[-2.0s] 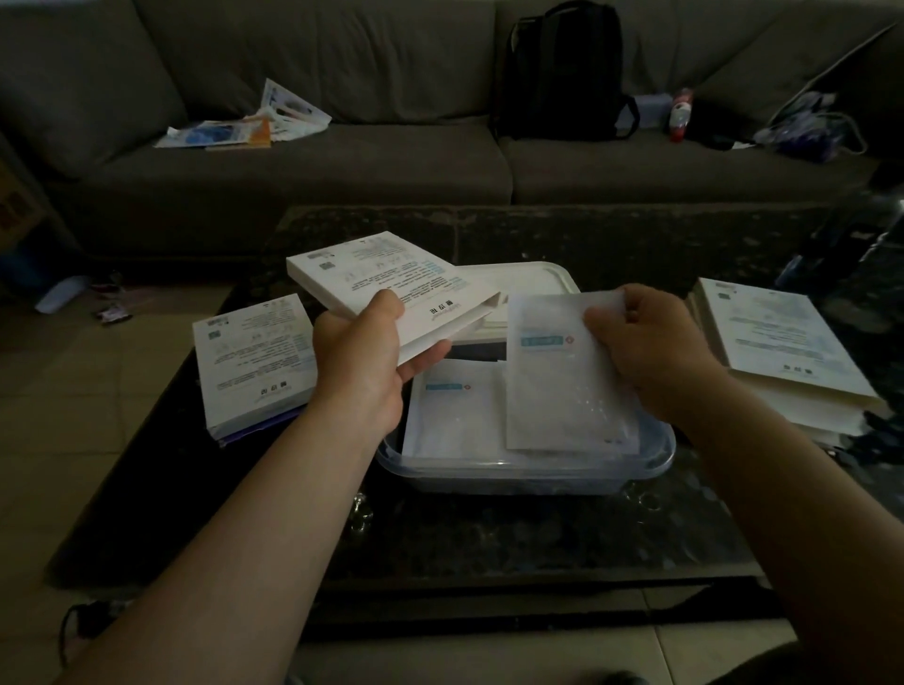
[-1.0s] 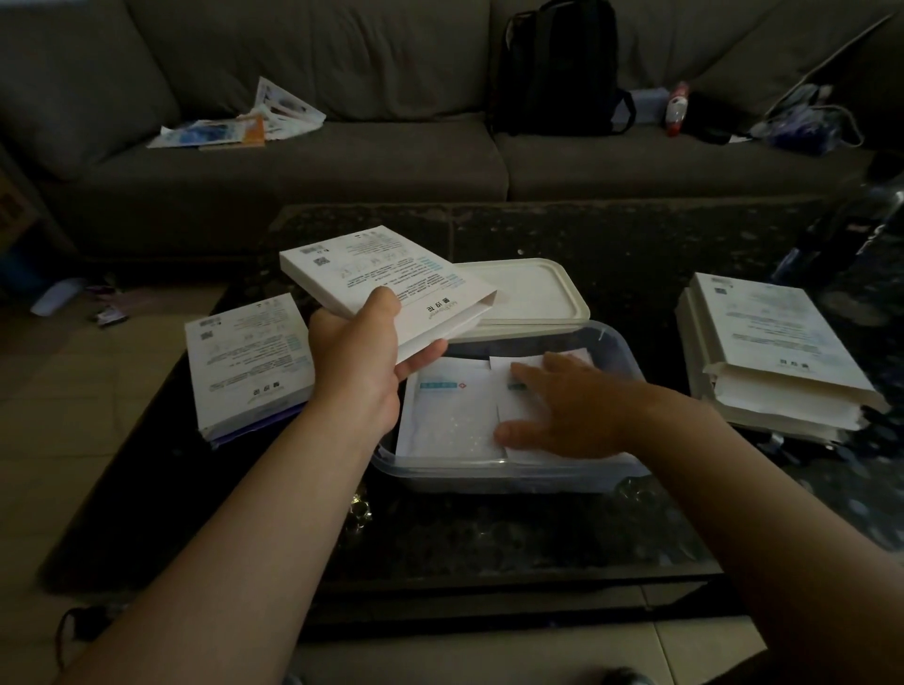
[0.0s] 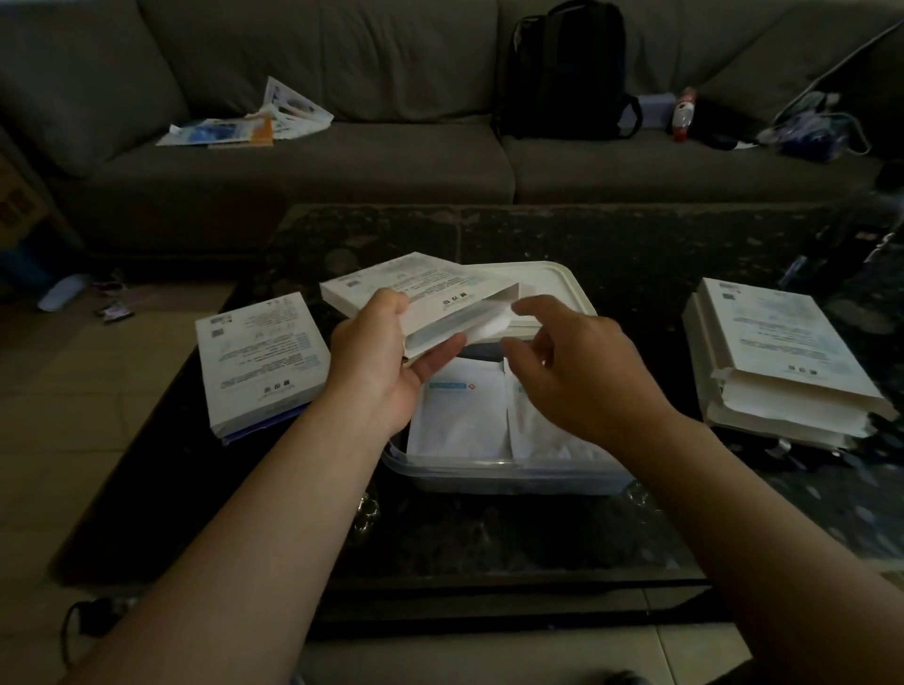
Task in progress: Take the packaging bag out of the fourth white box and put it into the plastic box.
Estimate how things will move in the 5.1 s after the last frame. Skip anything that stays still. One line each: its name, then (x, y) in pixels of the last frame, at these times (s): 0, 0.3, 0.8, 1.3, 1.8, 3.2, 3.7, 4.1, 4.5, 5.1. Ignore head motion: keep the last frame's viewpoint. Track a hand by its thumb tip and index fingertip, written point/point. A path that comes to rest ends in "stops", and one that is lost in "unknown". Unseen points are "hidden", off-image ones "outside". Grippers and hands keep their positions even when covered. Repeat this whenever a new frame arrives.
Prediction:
white printed cardboard box: (420, 295) (445, 297) (408, 285) (362, 271) (349, 266) (372, 275) (538, 294) (775, 299) (839, 309) (807, 328)
white sachet with teal label: hidden hidden (478, 325) (532, 296) (487, 391) (466, 409) stops
left hand: (412, 296)/(407, 291) (427, 302)/(430, 295) (401, 298)/(400, 283) (365, 278)/(350, 267) (351, 275)/(333, 266) (366, 285)/(347, 271) (506, 298)/(515, 286) (749, 287)/(761, 301) (784, 305)/(815, 317) (757, 330)/(775, 334)
right hand: (500, 338)/(507, 296) (482, 360)/(487, 309) (516, 324)/(505, 308) (589, 277)/(581, 267) (499, 355)/(505, 323) (432, 454)/(421, 371) (638, 293)/(611, 298) (890, 327)/(864, 313) outside/(882, 356) (870, 361)/(853, 374)

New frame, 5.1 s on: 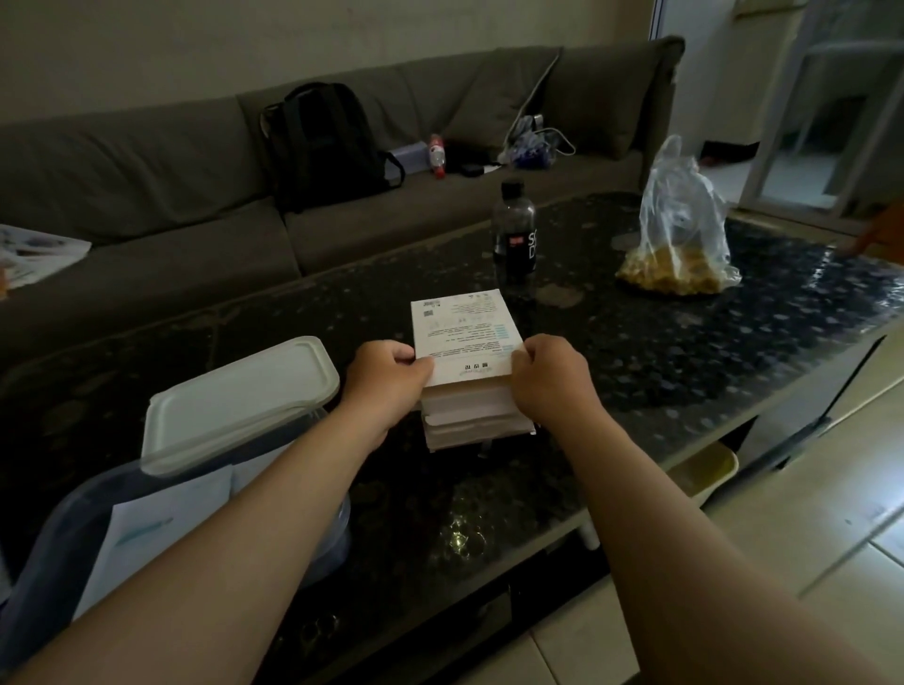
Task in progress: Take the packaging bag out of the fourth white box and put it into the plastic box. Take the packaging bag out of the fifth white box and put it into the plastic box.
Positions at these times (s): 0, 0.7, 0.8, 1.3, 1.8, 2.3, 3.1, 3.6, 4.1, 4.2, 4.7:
white printed cardboard box: outside outside outside outside outside outside (86, 429) (171, 421) (176, 421) (177, 425) (175, 429)
left hand: (429, 355)/(431, 358) (345, 348)/(355, 342) (302, 356)/(315, 352) outside outside outside outside (77, 498)/(66, 448) (82, 496)/(74, 446) stops
right hand: (517, 349)/(514, 363) (438, 326)/(438, 305) (381, 325)/(380, 309) outside outside outside (41, 523)/outside (140, 506)/(89, 480) (146, 488)/(118, 463) (134, 489)/(111, 453) (121, 487)/(121, 484)

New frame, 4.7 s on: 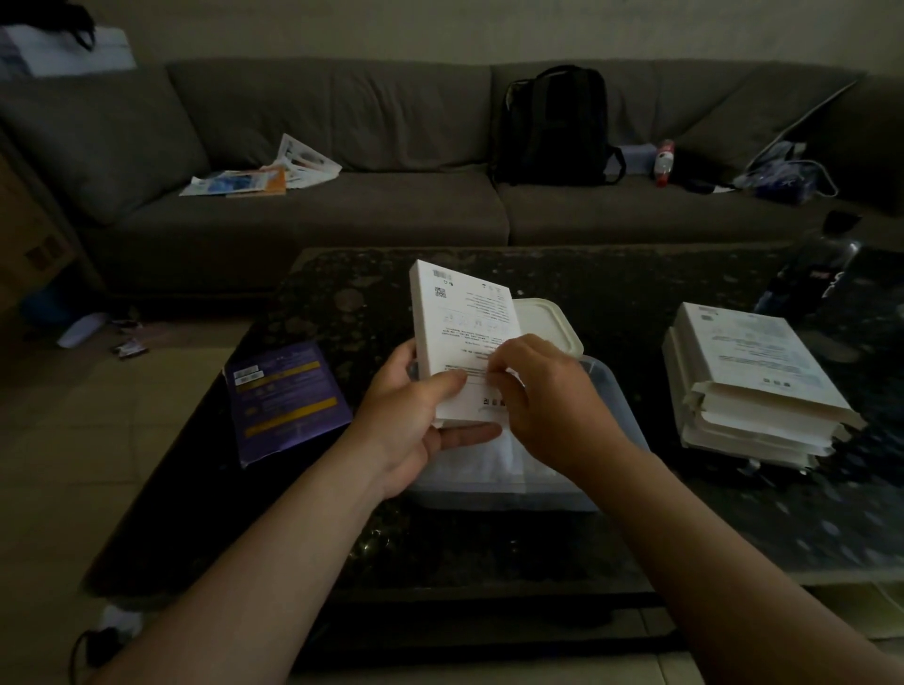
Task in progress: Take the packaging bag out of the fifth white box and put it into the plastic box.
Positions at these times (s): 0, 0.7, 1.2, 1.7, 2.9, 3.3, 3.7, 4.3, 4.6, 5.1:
white printed cardboard box: (468, 340) (415, 322) (410, 317) (405, 321) (437, 329) (454, 350) (449, 350) (454, 352) (453, 349) (442, 344)
left hand: (467, 371)/(454, 332) (419, 342)/(399, 313) (415, 340)/(391, 310) (408, 338)/(391, 313) (418, 335)/(432, 326) (425, 340)/(452, 346) (425, 342)/(440, 342) (426, 342)/(443, 343) (420, 337)/(445, 340) (411, 330)/(431, 332)
right hand: (494, 371)/(491, 368) (480, 394)/(483, 384) (475, 399)/(481, 384) (476, 394)/(480, 386) (494, 368)/(498, 331) (495, 369)/(513, 338) (509, 342)/(513, 333) (536, 329)/(524, 329) (533, 322)/(525, 323) (481, 358)/(472, 341)

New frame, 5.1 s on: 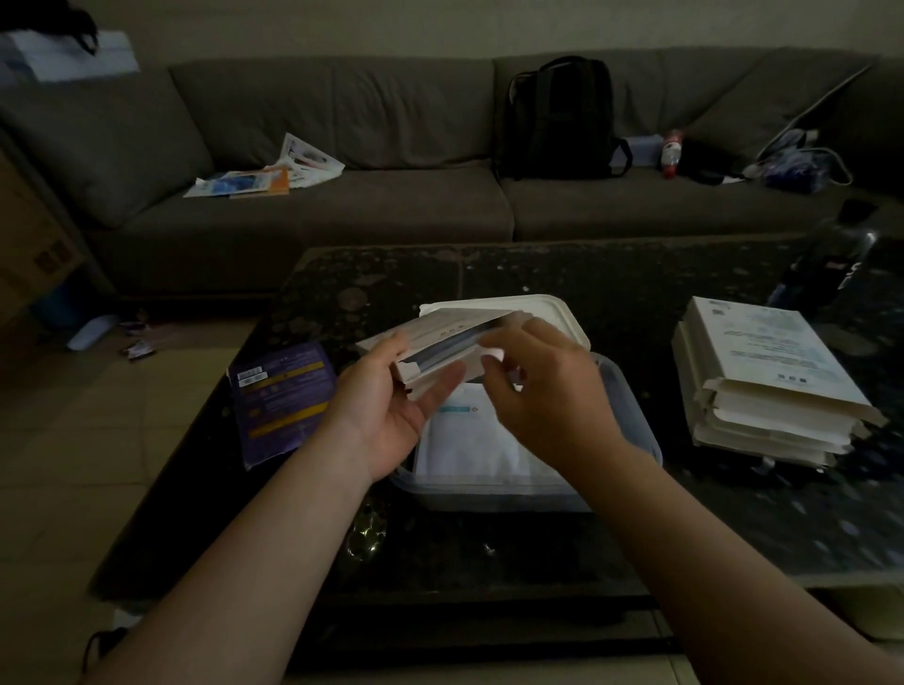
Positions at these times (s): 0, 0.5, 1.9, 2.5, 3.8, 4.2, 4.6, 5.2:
white printed cardboard box: (445, 343) (442, 342) (434, 347) (427, 355) (413, 330) (418, 331) (422, 330) (439, 336)
white sachet with teal label: hidden hidden (448, 366) (464, 335) (570, 427) (569, 421) (569, 425) (558, 421)
left hand: (413, 329)/(434, 331) (415, 333)/(432, 333) (424, 335)/(434, 335) (431, 341)/(431, 338) (417, 334)/(402, 326) (421, 337)/(404, 327) (423, 338)/(409, 329) (423, 325)/(425, 328)
right hand: (485, 357)/(475, 339) (474, 372)/(470, 360) (482, 367)/(480, 367) (513, 304)/(519, 298) (508, 411)/(510, 368) (513, 464)/(515, 393) (514, 464)/(522, 389) (504, 372)/(496, 333)

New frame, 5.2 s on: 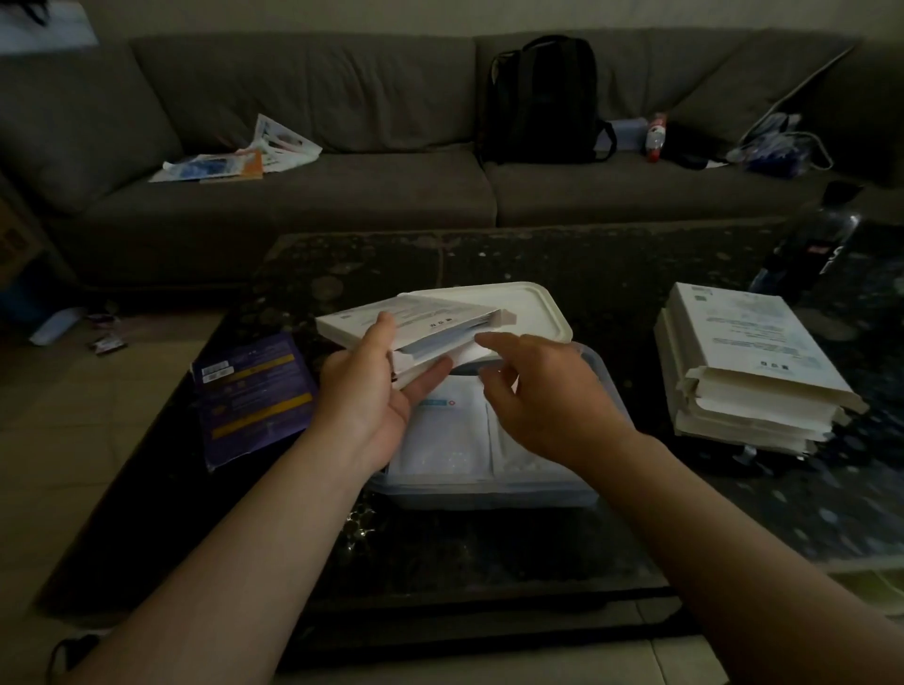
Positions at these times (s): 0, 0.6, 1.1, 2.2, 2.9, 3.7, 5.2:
white printed cardboard box: (412, 326) (422, 325) (407, 326) (348, 316) (336, 313) (347, 315) (402, 321)
white sachet with teal label: hidden hidden (423, 351) (487, 388) (450, 421) (440, 423) (439, 427)
left hand: (394, 315)/(398, 318) (385, 300)/(406, 315) (387, 313)/(402, 318) (352, 316)/(336, 311) (340, 314)/(323, 308) (350, 315)/(331, 310) (382, 317)/(384, 317)
right hand: (480, 364)/(472, 323) (447, 368)/(445, 308) (442, 357)/(435, 340) (513, 312)/(505, 314) (438, 392)/(442, 346) (424, 471)/(406, 391) (428, 379)/(424, 337)

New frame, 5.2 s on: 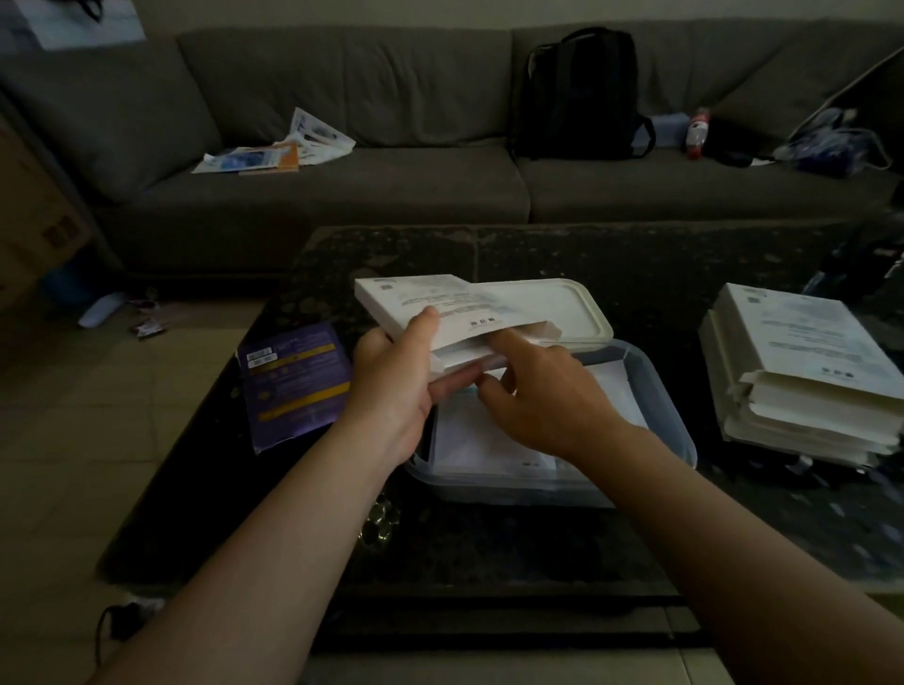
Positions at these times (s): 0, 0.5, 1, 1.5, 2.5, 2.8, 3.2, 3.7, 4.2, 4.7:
white printed cardboard box: (449, 314) (413, 310) (422, 313) (427, 312) (428, 315) (430, 316) (430, 317) (456, 311) (470, 311) (420, 303)
white sachet with teal label: (469, 353) (482, 338) (573, 288) (587, 404) (587, 416) (586, 416) (585, 416) (585, 430) stops
white sachet with teal label: hidden hidden hidden hidden hidden hidden hidden hidden (489, 353) (508, 317)
left hand: (431, 309)/(430, 309) (412, 311)/(406, 305) (430, 313)/(419, 305) (422, 310)/(404, 309) (422, 311)/(404, 310) (424, 312)/(406, 312) (422, 310)/(406, 310) (436, 303)/(434, 303) (449, 310)/(452, 306) (422, 309)/(409, 298)
right hand: (473, 373)/(470, 330) (504, 332)/(505, 324) (637, 257)/(630, 253) (578, 343)/(573, 331) (529, 453)/(541, 373) (530, 459)/(542, 373) (529, 459)/(541, 376) (509, 358)/(512, 309) (502, 366)/(500, 338) (565, 292)/(566, 294)

